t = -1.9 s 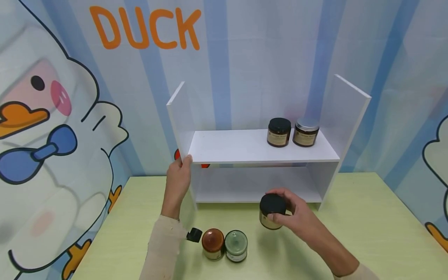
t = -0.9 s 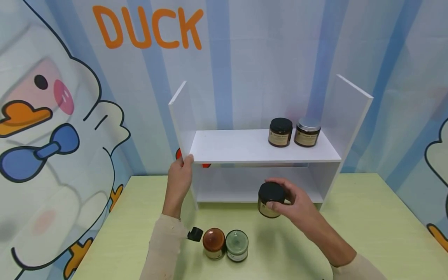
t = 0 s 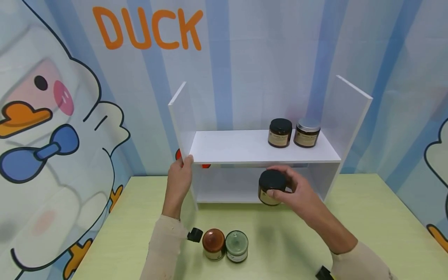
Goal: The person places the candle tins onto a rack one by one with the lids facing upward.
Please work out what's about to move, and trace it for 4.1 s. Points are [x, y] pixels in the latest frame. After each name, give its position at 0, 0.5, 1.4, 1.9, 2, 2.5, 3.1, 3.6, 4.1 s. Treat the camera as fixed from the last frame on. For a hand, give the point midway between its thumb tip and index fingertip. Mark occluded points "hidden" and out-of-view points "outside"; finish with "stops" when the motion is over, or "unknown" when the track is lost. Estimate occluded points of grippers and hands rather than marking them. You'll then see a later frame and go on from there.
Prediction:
dark candle jar with black lid and tan label: [272, 187] [272, 180] [268, 167] [267, 160] [267, 160] [265, 156] [261, 153] [261, 151] [259, 150]
right hand: [264, 177] [264, 170] [262, 157] [260, 151] [260, 150] [258, 147] [255, 145] stops

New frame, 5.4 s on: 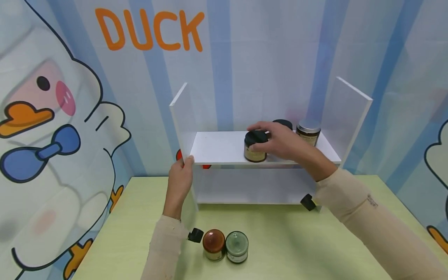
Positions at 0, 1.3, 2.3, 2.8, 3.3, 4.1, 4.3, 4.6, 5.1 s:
dark candle jar with black lid and tan label: [255, 146] [251, 139] [252, 135] stops
right hand: [247, 139] [242, 133] [243, 129] [243, 128] [245, 127] [260, 133] [262, 141] [261, 154] [258, 174]

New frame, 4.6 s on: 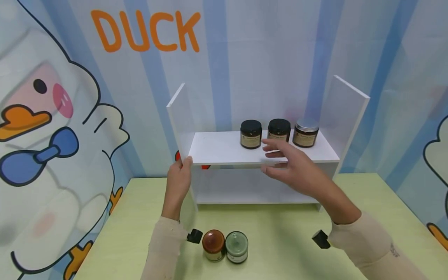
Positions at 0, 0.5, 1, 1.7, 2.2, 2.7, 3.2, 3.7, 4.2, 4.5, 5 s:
green candle jar with black lid and white label: [237, 247] [237, 247] [237, 247] [237, 247] [237, 247] [236, 247] [238, 248] [244, 247] [249, 246] stops
right hand: [259, 154] [257, 174] [248, 195] [239, 221] [233, 236] [230, 238] [230, 239] [238, 240] [244, 239] stops

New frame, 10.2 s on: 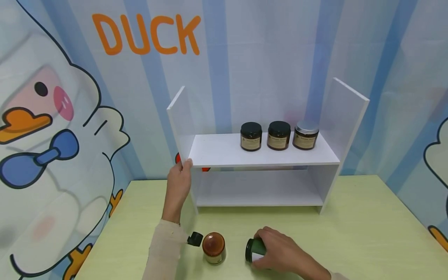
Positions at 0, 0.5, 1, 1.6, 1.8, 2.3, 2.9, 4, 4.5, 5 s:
right hand: [252, 244] [251, 244] [251, 241] [251, 239] [253, 239] [253, 237] [255, 242] [255, 241] [255, 238] [254, 234]

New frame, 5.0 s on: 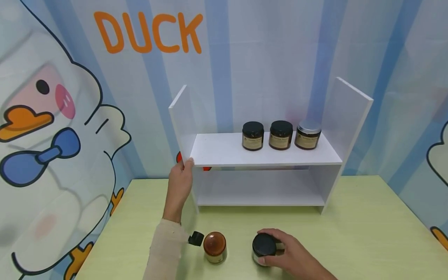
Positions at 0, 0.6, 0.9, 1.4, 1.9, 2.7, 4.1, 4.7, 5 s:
green candle jar with black lid and white label: [264, 250] [265, 248] [266, 244] [265, 240] [265, 234] [262, 215] [250, 178] [248, 168] [246, 164]
right hand: [255, 234] [256, 232] [256, 229] [257, 226] [257, 219] [255, 202] [245, 168] [242, 159] [241, 155]

